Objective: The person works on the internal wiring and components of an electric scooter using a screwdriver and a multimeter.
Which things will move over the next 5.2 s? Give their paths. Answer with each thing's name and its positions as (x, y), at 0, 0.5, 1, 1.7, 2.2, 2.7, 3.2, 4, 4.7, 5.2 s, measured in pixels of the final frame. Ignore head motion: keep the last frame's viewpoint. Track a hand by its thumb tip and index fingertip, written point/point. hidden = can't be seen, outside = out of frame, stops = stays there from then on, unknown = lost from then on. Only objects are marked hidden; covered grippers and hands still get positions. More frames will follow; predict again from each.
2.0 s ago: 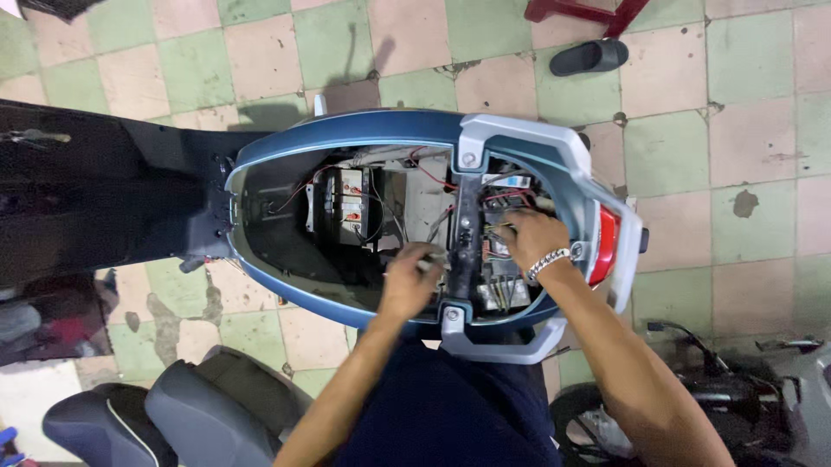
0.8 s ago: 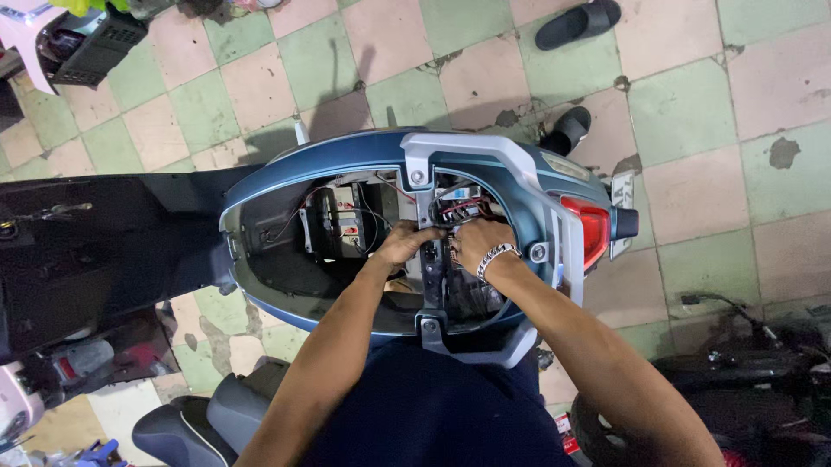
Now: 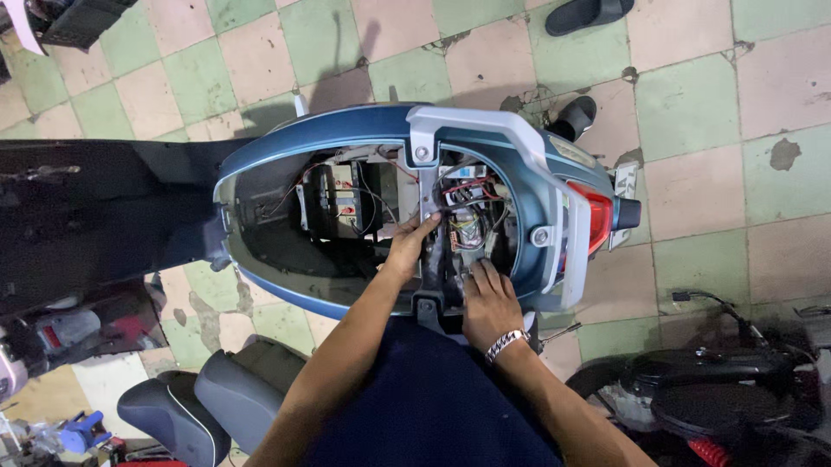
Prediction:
left hand: (436, 218)/(440, 212) (425, 230)/(434, 230) (431, 239)/(428, 239) (289, 334)/(290, 323) (236, 413)/(242, 407) (183, 450)/(189, 443) (114, 428)/(124, 420) (9, 346)/(19, 340) (6, 349)/(7, 319) outside
right hand: (468, 299)/(468, 273) (462, 316)/(468, 303) (511, 309)/(520, 287) (330, 358)/(333, 343) (353, 368)/(351, 348) (223, 435)/(225, 419) (118, 402)/(124, 392) (91, 275)/(99, 263) outside/(4, 326) (31, 341)/(31, 314)

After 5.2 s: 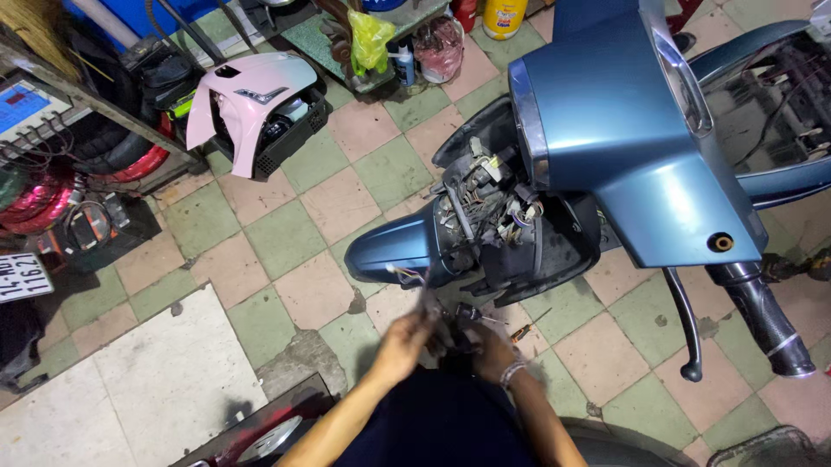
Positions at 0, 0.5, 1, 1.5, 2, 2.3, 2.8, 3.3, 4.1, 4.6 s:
black throttle grip with orange ends and red button: (465, 332) (486, 320) (474, 342) (465, 352) (452, 340) (453, 338) (464, 348) (461, 351) (449, 354) (529, 372)
left hand: (431, 321)/(438, 324) (377, 280)/(391, 292) (422, 301)/(409, 279) (475, 367)/(476, 322) (471, 340)/(453, 326) (473, 339)/(454, 325) (482, 359)/(470, 320) (474, 346)/(461, 322) (464, 346)/(445, 322) (553, 372)/(526, 341)
right hand: (473, 353)/(464, 318) (474, 325)/(492, 309) (467, 356)/(471, 339) (468, 382)/(464, 369) (458, 365)/(466, 353) (459, 363)/(469, 352) (467, 378)/(461, 359) (460, 377)/(464, 353) (454, 385)/(460, 351) (529, 405)/(536, 373)

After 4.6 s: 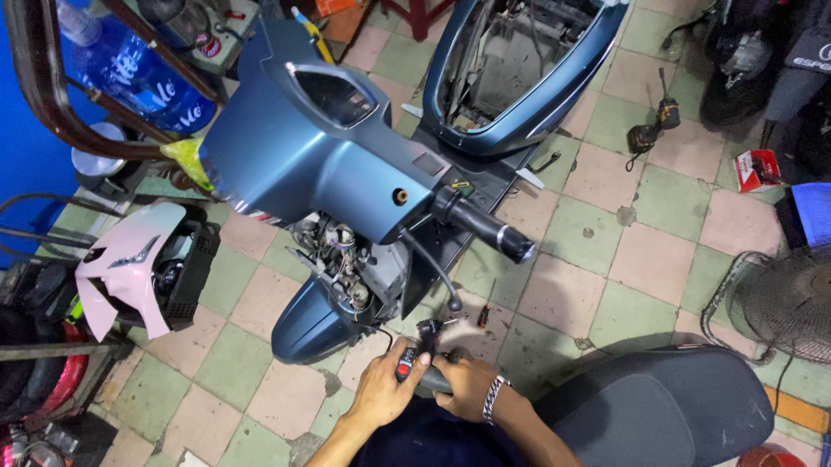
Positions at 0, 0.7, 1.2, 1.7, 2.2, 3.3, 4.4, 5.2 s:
black throttle grip with orange ends and red button: (422, 370) (521, 297) (455, 249) (429, 237) (412, 261) (455, 201) (452, 184) (452, 178)
left hand: (426, 360)/(409, 345) (520, 282)/(506, 273) (435, 250)/(426, 251) (413, 247)/(405, 253) (401, 277)/(395, 288) (454, 205)/(429, 223) (454, 178)/(437, 202) (455, 174)/(437, 199)
right hand: (440, 395)/(437, 364) (532, 314)/(529, 299) (427, 191)/(423, 195) (287, 221)/(288, 230) (292, 241)/(297, 242) (451, 189)/(459, 206) (468, 173)/(457, 194) (464, 163)/(459, 185)

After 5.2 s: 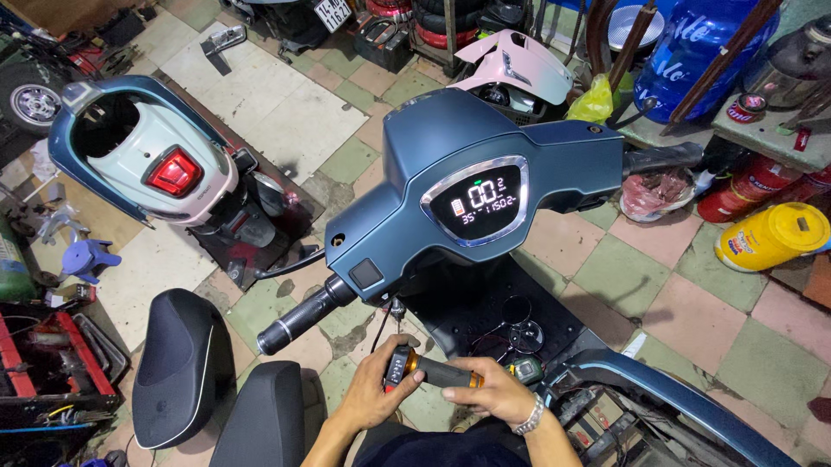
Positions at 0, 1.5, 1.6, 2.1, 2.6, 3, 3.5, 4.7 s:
black throttle grip with orange ends and red button: (434, 371) (423, 371) (423, 373) (407, 364) (335, 285) (385, 183) (431, 194) hidden
left hand: (423, 376)/(412, 343) (414, 372)/(405, 346) (413, 373)/(404, 347) (381, 354)/(363, 329) (331, 294)/(336, 285) (380, 198)/(378, 181) (427, 203)/(438, 183) outside
right hand: (445, 392)/(436, 377) (450, 393)/(432, 361) (451, 396)/(433, 364) (414, 390)/(428, 371) (319, 319)/(345, 289) (317, 309)/(343, 295) (310, 297)/(330, 290) outside

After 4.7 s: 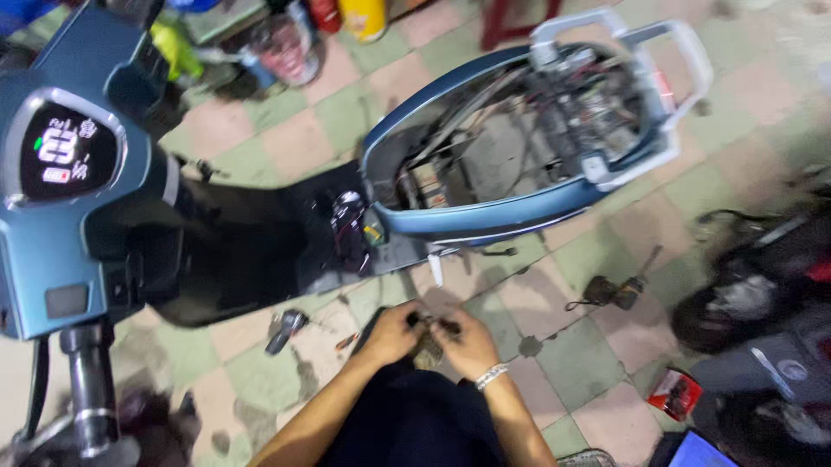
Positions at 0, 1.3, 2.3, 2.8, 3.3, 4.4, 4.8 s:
yellow-handled screwdriver: (374, 233) (338, 217) (587, 149) (588, 137) (601, 139) (626, 202) (631, 182)
small black electrical module: hidden hidden (582, 139) (601, 138) (608, 159) (600, 155) (598, 154)
left hand: (422, 329)/(419, 314) (338, 218)/(332, 229) (583, 154)/(574, 154) (590, 136)/(583, 135) (603, 139)/(596, 135) (599, 154)/(594, 144) (596, 156)/(588, 138)
right hand: (429, 329)/(434, 314) (451, 222)/(450, 215) (591, 137)/(573, 131) (611, 131)/(599, 132) (614, 184)/(604, 180) (608, 189)/(604, 192) (615, 167)/(615, 171)

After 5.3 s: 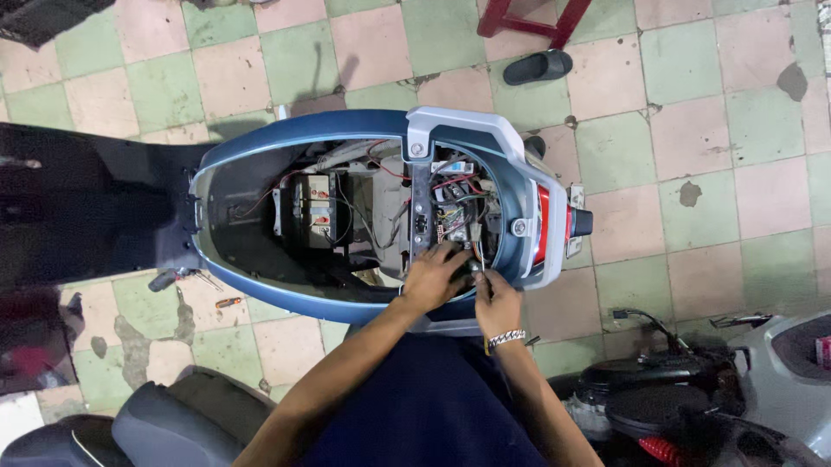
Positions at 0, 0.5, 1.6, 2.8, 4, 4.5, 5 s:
yellow-handled screwdriver: (484, 292) (411, 263) (186, 228) stops
red and black cordless drill: hidden hidden hidden (214, 404) (467, 345) (462, 329) (458, 317)
small black electrical module: (461, 263) (370, 313) (231, 307) hidden hidden hidden hidden
left hand: (464, 275)/(465, 253) (366, 325)/(373, 326) (233, 300)/(236, 301) (161, 393)/(150, 398) (473, 282)/(466, 283) (468, 274)/(464, 288) (462, 267)/(459, 283)
right hand: (480, 274)/(482, 271) (387, 276)/(388, 274) (235, 330)/(240, 325) (213, 441)/(241, 366) (481, 368)/(492, 342) (459, 357)/(485, 341) (471, 349)/(490, 308)

